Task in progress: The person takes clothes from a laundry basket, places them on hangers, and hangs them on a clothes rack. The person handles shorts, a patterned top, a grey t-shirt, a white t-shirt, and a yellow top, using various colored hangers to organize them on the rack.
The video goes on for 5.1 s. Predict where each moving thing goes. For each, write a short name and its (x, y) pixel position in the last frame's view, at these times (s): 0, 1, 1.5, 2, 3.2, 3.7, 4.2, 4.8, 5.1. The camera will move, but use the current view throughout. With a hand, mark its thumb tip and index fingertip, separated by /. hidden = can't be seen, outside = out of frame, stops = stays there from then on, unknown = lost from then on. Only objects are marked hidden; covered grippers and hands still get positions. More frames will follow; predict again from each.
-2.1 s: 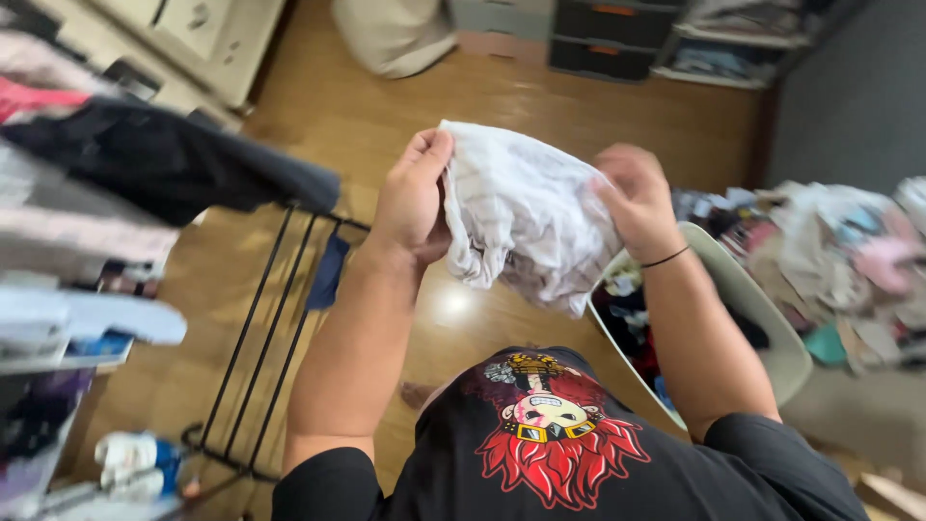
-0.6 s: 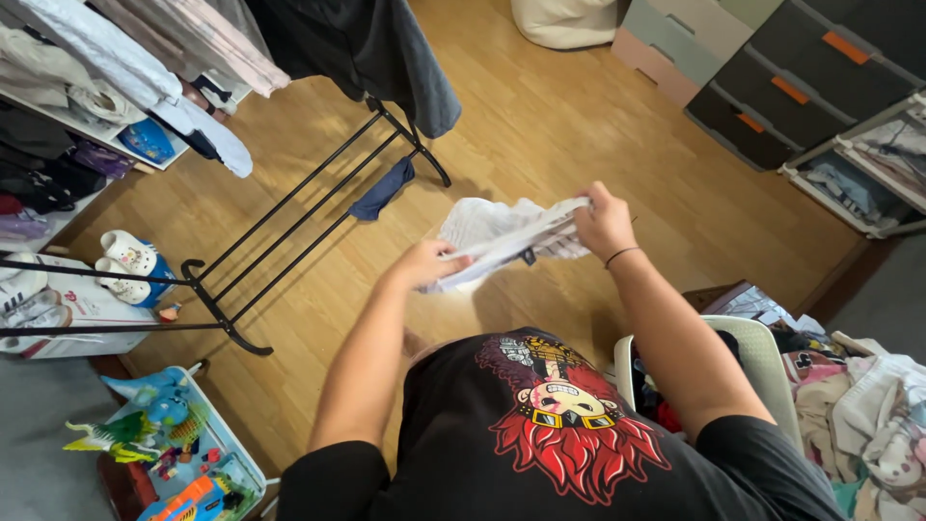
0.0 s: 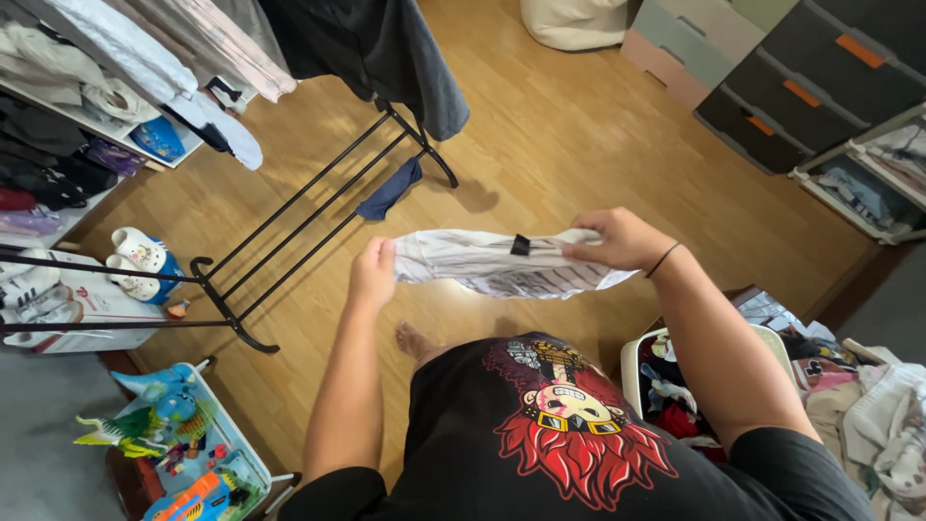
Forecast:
white striped t-shirt: (506, 263) (493, 285) (436, 288) (317, 296) (235, 377) (195, 462) outside (185, 506) (164, 501)
light pink plastic hanger: hidden hidden outside outside outside outside outside (97, 249) (197, 275)
left hand: (397, 248)/(401, 242) (443, 278)/(432, 281) (370, 265)/(365, 275) (238, 304)/(240, 317) (154, 430)/(165, 434) (199, 479)/(203, 493) outside (157, 520)/outside (124, 506)/outside
right hand: (567, 253)/(569, 238) (541, 249)/(545, 249) (472, 257)/(491, 242) (361, 265)/(381, 257) (252, 327)/(265, 311) (96, 436)/(101, 409) outside (124, 356)/(123, 335) (175, 317)/(179, 309)

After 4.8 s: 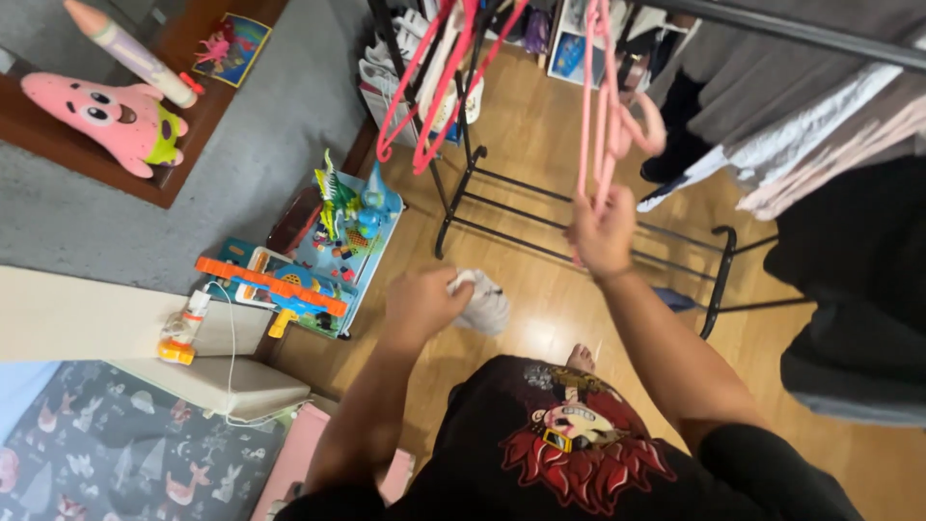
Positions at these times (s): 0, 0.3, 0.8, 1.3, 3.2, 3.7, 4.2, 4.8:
white striped t-shirt: (482, 301) (504, 294) (552, 310) (552, 313) (530, 297) (509, 324) (481, 335) (504, 307)
light pink plastic hanger: (605, 123) (613, 201) (825, 313) (655, 230) (641, 240) (522, 102) (495, 92) (495, 83)
left hand: (470, 287)/(450, 293) (493, 267)/(464, 274) (555, 271)/(520, 276) (556, 255)/(518, 268) (526, 275)/(491, 281) (498, 300)/(470, 312) (472, 305)/(433, 318) (488, 285)/(462, 305)
right hand: (576, 200)/(592, 191) (636, 228)/(645, 229) (693, 292)/(676, 278) (624, 258)/(595, 270) (642, 255)/(639, 251) (516, 96)/(519, 71) (492, 49)/(504, 46) (531, 28)/(532, 16)

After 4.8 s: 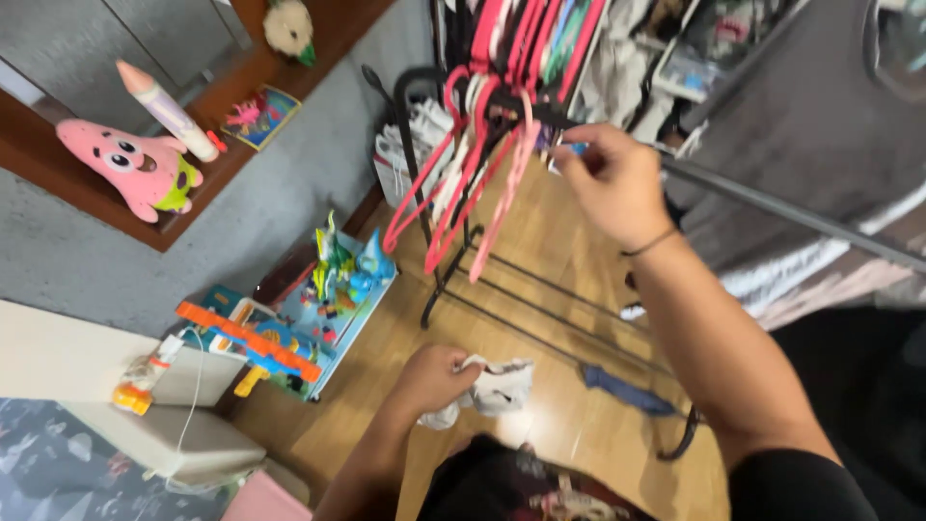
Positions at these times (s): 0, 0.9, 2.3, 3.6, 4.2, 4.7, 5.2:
white striped t-shirt: (492, 388) (453, 329) (463, 331) (605, 397) (613, 385) (610, 421) (625, 444)
white plastic hanger: hidden hidden outside (722, 417) (676, 430) (657, 423) (675, 415)
left hand: (480, 363)/(452, 379) (466, 323)/(440, 317) (470, 319)/(449, 319) (619, 364)/(585, 339) (635, 316)/(593, 314) (619, 369)/(589, 345) (631, 393)/(607, 378)
right hand: (560, 148)/(562, 137) (570, 10)/outside outside (769, 493)/(680, 432) (684, 464)/(667, 448) (641, 425)/(645, 417) (669, 433)/(691, 403)

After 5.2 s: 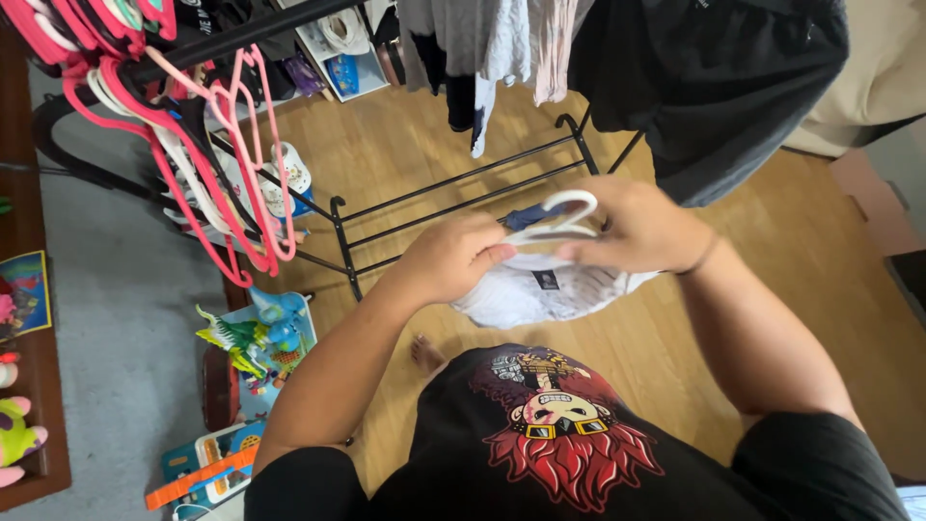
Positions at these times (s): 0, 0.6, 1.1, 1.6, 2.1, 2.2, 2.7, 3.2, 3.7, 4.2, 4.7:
white striped t-shirt: (543, 288) (518, 246) (529, 253) (508, 243) (518, 236) (519, 238) (498, 216) (504, 236) (518, 234) (532, 211) (569, 205)
white plastic hanger: (553, 232) (517, 188) (510, 198) (513, 192) (527, 159) (533, 162) (494, 146) (507, 166) (546, 159) (592, 137) (666, 112)
left hand: (513, 248)/(492, 254) (477, 218)/(451, 230) (470, 214)/(445, 230) (463, 208)/(452, 213) (434, 208)/(408, 212) (432, 202)/(405, 209) (396, 193)/(359, 209) (399, 225)/(369, 216) (382, 208)/(342, 219) (364, 188)/(369, 180) (504, 222)/(487, 224)
right hand: (556, 251)/(553, 213) (587, 201)/(587, 198) (601, 234)/(612, 178) (578, 210)/(577, 204) (600, 201)/(612, 179) (600, 218)/(610, 173) (659, 179)/(673, 126) (583, 192)/(598, 187) (631, 197)/(654, 199) (657, 192)/(675, 200) (723, 182)/(730, 189)

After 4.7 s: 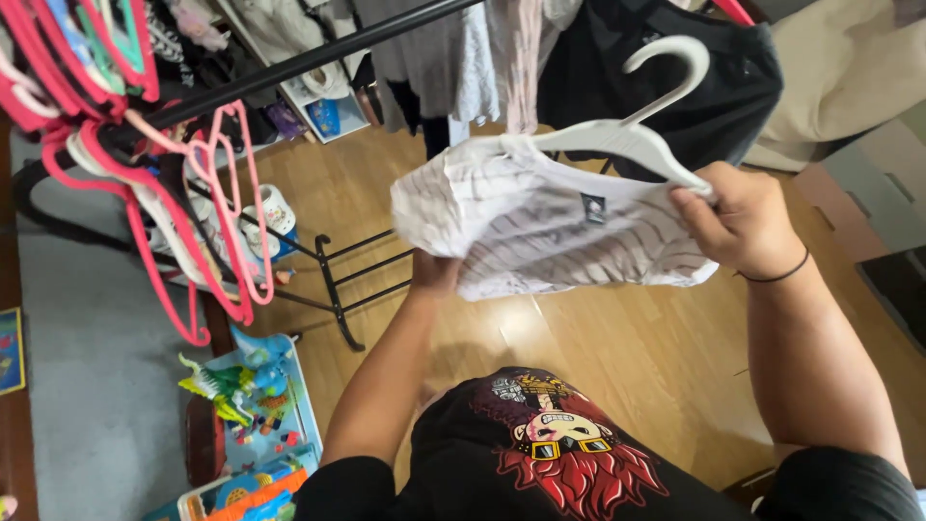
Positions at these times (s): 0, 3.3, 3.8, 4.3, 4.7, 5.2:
yellow patterned garment: hidden (855, 503) (855, 503) (816, 477) (890, 510) outside
right hand: (680, 194)/(687, 201) (690, 489)/(691, 496) (798, 513)/(798, 513) (769, 465)/(766, 465) (865, 519)/(878, 516) outside

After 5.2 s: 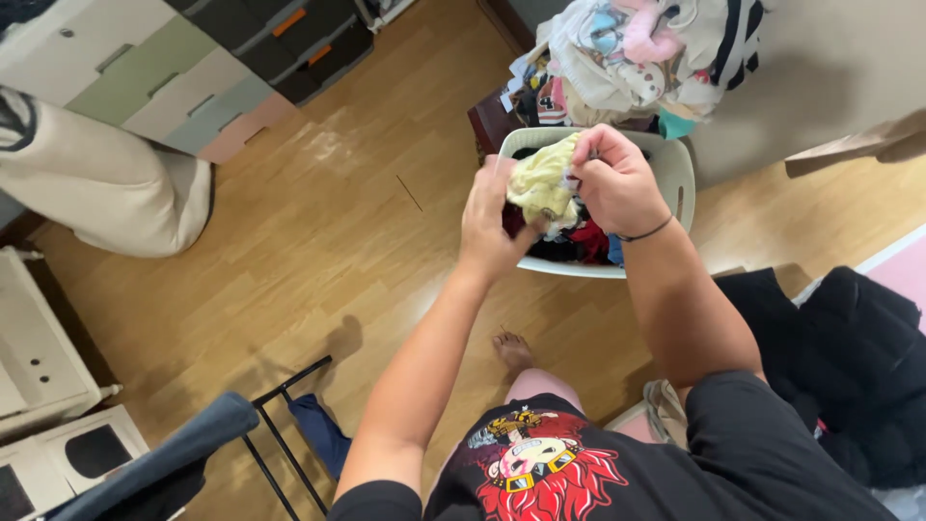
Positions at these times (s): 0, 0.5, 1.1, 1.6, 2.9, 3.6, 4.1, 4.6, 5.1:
yellow patterned garment: (546, 184) (501, 334) (408, 334) (441, 384) (433, 383) (419, 408) (423, 418) (433, 424) (450, 426)
left hand: (543, 218)/(517, 171) (466, 239)/(490, 252) (380, 329)/(383, 323) (407, 344)/(375, 339) (386, 434)/(374, 420) (377, 462)/(372, 443) (371, 490)/(358, 479) (400, 473)/(392, 462) (410, 510)/(397, 498)
right hand: (577, 169)/(580, 161) (515, 293)/(503, 212) (468, 253)/(440, 244) (423, 331)/(388, 314) (457, 274)/(435, 268) (458, 300)/(437, 302) (454, 282)/(450, 277) (463, 308)/(455, 310) (479, 289)/(466, 292)

